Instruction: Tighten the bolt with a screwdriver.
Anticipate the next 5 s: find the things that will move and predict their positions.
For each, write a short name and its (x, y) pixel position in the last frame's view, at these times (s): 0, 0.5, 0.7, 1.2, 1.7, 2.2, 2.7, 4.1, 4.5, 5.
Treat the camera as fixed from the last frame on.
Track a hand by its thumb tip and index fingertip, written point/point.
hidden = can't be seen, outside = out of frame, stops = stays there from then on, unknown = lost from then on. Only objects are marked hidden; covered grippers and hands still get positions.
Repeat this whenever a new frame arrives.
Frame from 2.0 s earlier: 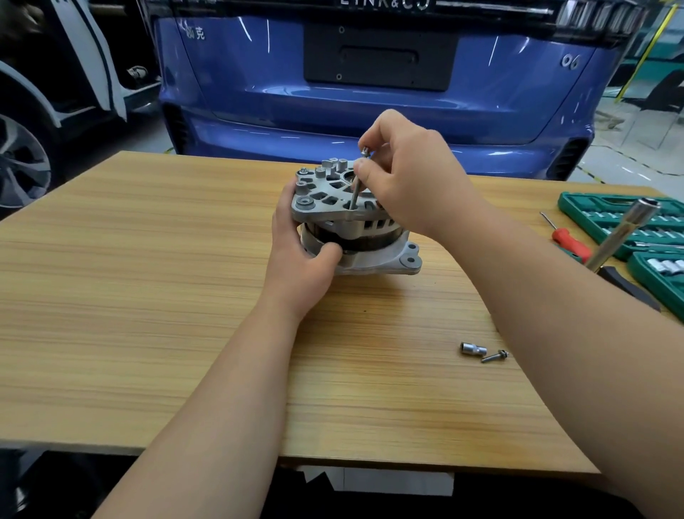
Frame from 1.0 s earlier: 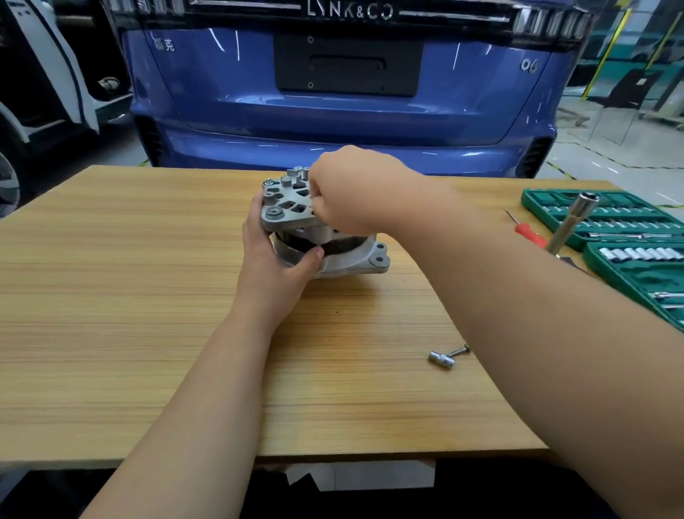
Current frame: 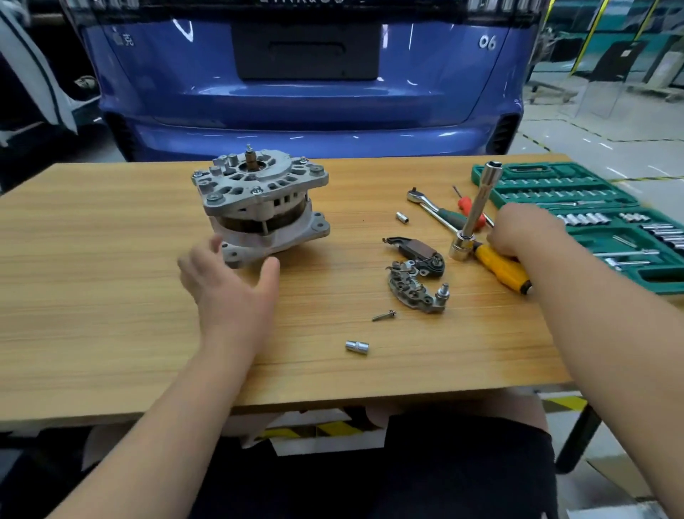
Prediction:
black-handled socket screwdriver: hidden (527, 197) (462, 234) (411, 260) (413, 240) (413, 262) (452, 242) (427, 254) (428, 242) (421, 252)
small chrome socket: (357, 347) hidden hidden hidden (326, 267) hidden hidden hidden hidden hidden
curved metal rectifier: (415, 290) (415, 290) (415, 290) (415, 290) (403, 262) (416, 256) stops
black voltage regulator: (418, 255) (418, 255) (418, 255) (418, 255) (421, 231) (417, 215) stops
left hand: (275, 259)/(224, 239) (369, 325)/(370, 323) (344, 259)/(351, 267) (363, 271)/(369, 266) (319, 252)/(335, 256) (370, 215)/(374, 242) (404, 227)/(393, 241) (384, 175)/(386, 192) (385, 195)/(383, 199) (362, 244)/(371, 230)
right hand: (501, 233)/(508, 237) (527, 213)/(517, 205) (466, 245)/(455, 234) (418, 270)/(413, 254) (412, 249)/(408, 253) (414, 268)/(414, 275) (452, 246)/(451, 263) (428, 260)/(431, 275) (431, 247)/(432, 266) (423, 258)/(418, 262)

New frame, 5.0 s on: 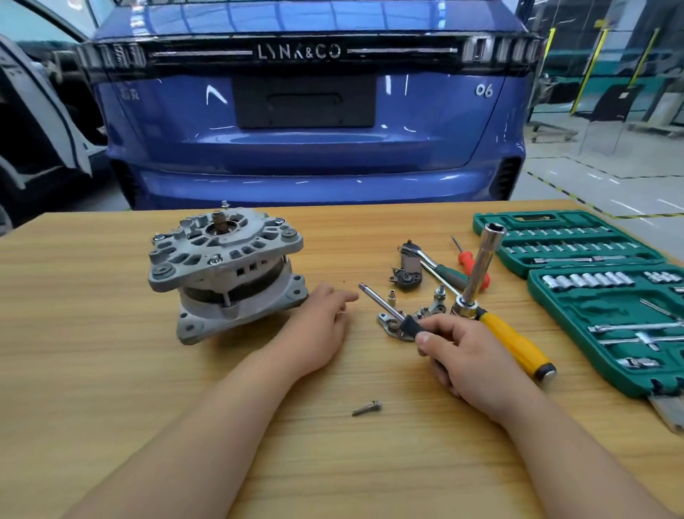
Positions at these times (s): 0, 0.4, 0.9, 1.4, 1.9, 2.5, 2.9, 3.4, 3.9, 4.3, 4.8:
black-handled socket screwdriver: (410, 326) (411, 330) (409, 348) (406, 347) (362, 340) (144, 144) (183, 150) (250, 146) (244, 139) (256, 140) (256, 141)
small chrome socket: hidden hidden (327, 309) (326, 307) (235, 312) (105, 245) (131, 248) (217, 217) hidden hidden hidden
left hand: (346, 308)/(358, 291) (342, 323)/(342, 317) (337, 310)/(339, 296) (332, 299)/(337, 291) (278, 299)/(286, 288) (173, 225)/(178, 229) (188, 224)/(197, 231) (256, 205)/(265, 214) (265, 199)/(258, 207) (267, 205)/(265, 206) (269, 205)/(278, 208)
right hand: (413, 332)/(407, 339) (413, 337)/(408, 343) (410, 355)/(400, 343) (409, 353)/(395, 341) (372, 341)/(356, 361) (125, 98)/(134, 116) (161, 100)/(173, 112) (241, 127)/(243, 131) (227, 170)/(238, 174) (235, 184)/(260, 191) (240, 180)/(240, 189)

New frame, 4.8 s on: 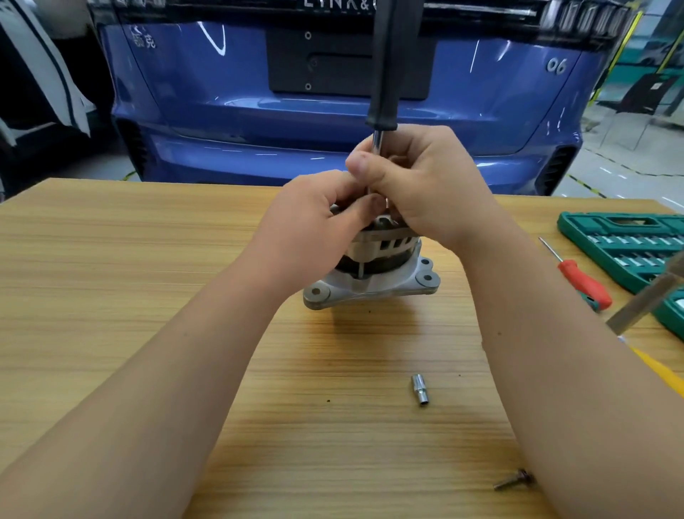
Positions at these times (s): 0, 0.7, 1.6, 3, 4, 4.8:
black-handled socket screwdriver: (385, 102) (398, 110) (385, 107) (404, 106) (416, 111) (395, 111)
left hand: (380, 194)/(388, 199) (389, 200)/(386, 195) (386, 199)/(380, 200) (389, 195)/(403, 193) (411, 195)/(405, 193) (400, 191)/(410, 191)
right hand: (349, 158)/(348, 170) (354, 170)/(369, 181) (347, 175)/(365, 184) (369, 164)/(374, 167) (367, 149)/(389, 165) (375, 164)/(379, 171)

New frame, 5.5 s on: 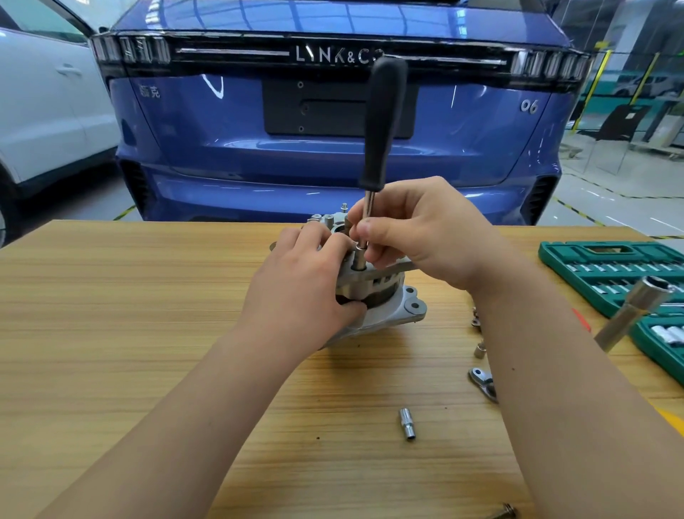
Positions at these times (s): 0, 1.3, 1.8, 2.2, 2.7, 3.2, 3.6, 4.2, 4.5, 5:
black-handled socket screwdriver: (375, 166) (508, 288) (488, 319) (536, 270) (496, 291) (519, 331) (540, 324) (502, 306) (494, 299) (378, 142)
small chrome socket: (407, 424) (410, 410) (397, 374) (404, 372) (414, 370) (424, 368) (438, 384) (444, 385) (442, 376) (361, 249)
small chrome socket: (359, 260) (457, 372) (449, 399) (453, 394) (457, 387) hidden hidden hidden hidden (453, 406)
left hand: (365, 308)/(348, 247) (415, 399)/(390, 409) (396, 356)/(415, 360) (458, 442)/(424, 454) (402, 385)/(422, 346) (427, 371)/(437, 357) (448, 389)/(448, 393) (450, 379)/(457, 405) (457, 366)/(457, 388) (347, 221)/(351, 231)
right hand: (357, 227)/(351, 229) (459, 317)/(449, 321) (444, 345)/(442, 359) (490, 283)/(484, 311) (450, 316)/(442, 341) (448, 349)/(453, 332) (465, 341)/(463, 330) (438, 323)/(436, 349) (453, 308)/(426, 352) (343, 179)/(355, 222)

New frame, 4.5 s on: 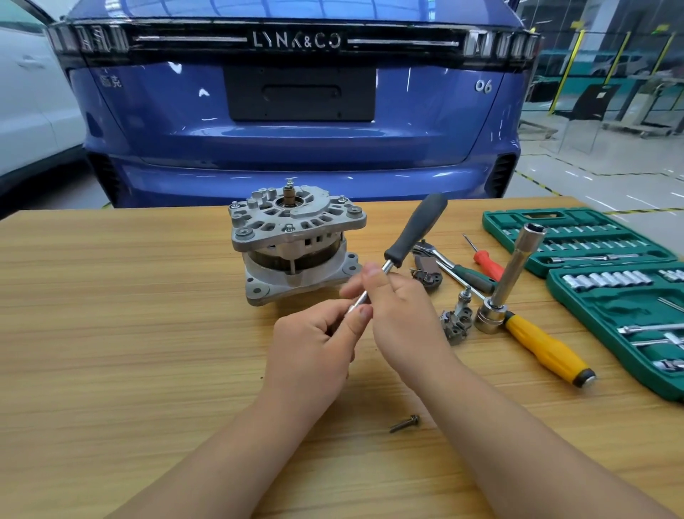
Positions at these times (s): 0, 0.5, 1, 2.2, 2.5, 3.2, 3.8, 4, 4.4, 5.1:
black-handled socket screwdriver: (400, 248) (295, 117) (297, 135) (282, 132) (291, 134) (294, 135) (295, 139) (299, 136) stops
small chrome socket: (352, 310) (287, 212) (277, 217) (288, 220) (290, 221) hidden hidden hidden hidden hidden
left hand: (365, 303)/(370, 323) (274, 187)/(281, 197) (264, 187)/(268, 205) (296, 210)/(293, 211) (296, 211)/(311, 207) (303, 205)/(312, 202) (305, 199)/(309, 192) (304, 201)/(312, 200) (303, 199)/(299, 195) (310, 197)/(311, 195)
right hand: (369, 258)/(345, 296) (268, 151)/(284, 190) (263, 168)/(276, 198) (270, 179)/(275, 184) (277, 178)/(273, 182) (278, 179)/(276, 183) (273, 178)/(283, 187) (278, 176)/(290, 186) (271, 169)/(297, 181) (276, 169)/(296, 181)

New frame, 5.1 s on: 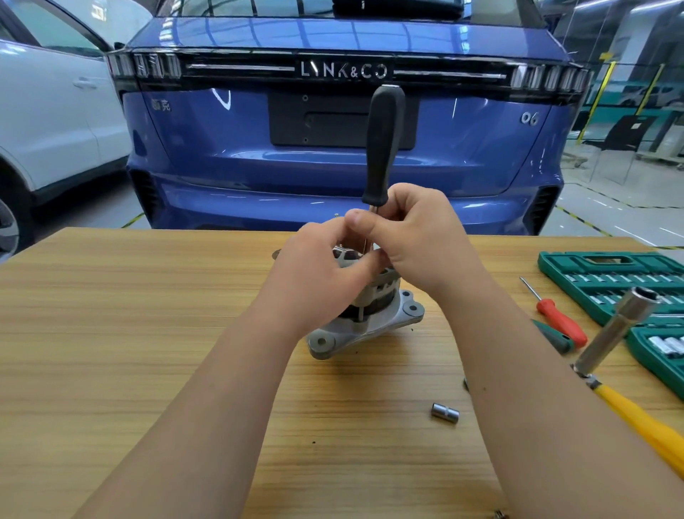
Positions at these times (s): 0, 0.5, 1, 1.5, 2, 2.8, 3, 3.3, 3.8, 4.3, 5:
long bolt: (360, 311) (357, 311) (358, 311) (356, 311) (355, 311) (353, 312) (351, 311) (348, 311) (348, 308) (344, 310) (339, 309)
black-handled socket screwdriver: (377, 182) (373, 181) (374, 182) (382, 185) (389, 185) (360, 183) (356, 183) (362, 186) (360, 189) (344, 186) (349, 193)
small chrome socket: hidden hidden hidden hidden (363, 267) (356, 269) (355, 269) (352, 270) (352, 271) (347, 270) (345, 272)
left hand: (383, 243)/(380, 239) (374, 241)/(376, 243) (371, 244)/(377, 245) (379, 247)/(374, 243) (367, 246)/(376, 251) (367, 243)/(373, 241) (359, 242)/(368, 245) (361, 239)/(359, 246) (367, 236)/(366, 255) (357, 238)/(361, 262) (355, 238)/(352, 265)
right hand: (347, 212)/(365, 223) (352, 222)/(349, 229) (348, 221)/(359, 232) (346, 218)/(356, 229) (351, 218)/(362, 234) (337, 217)/(358, 232) (344, 222)/(342, 229) (338, 220)/(349, 228) (327, 140)/(337, 160) (302, 87)/(305, 127) (299, 108)/(335, 137)

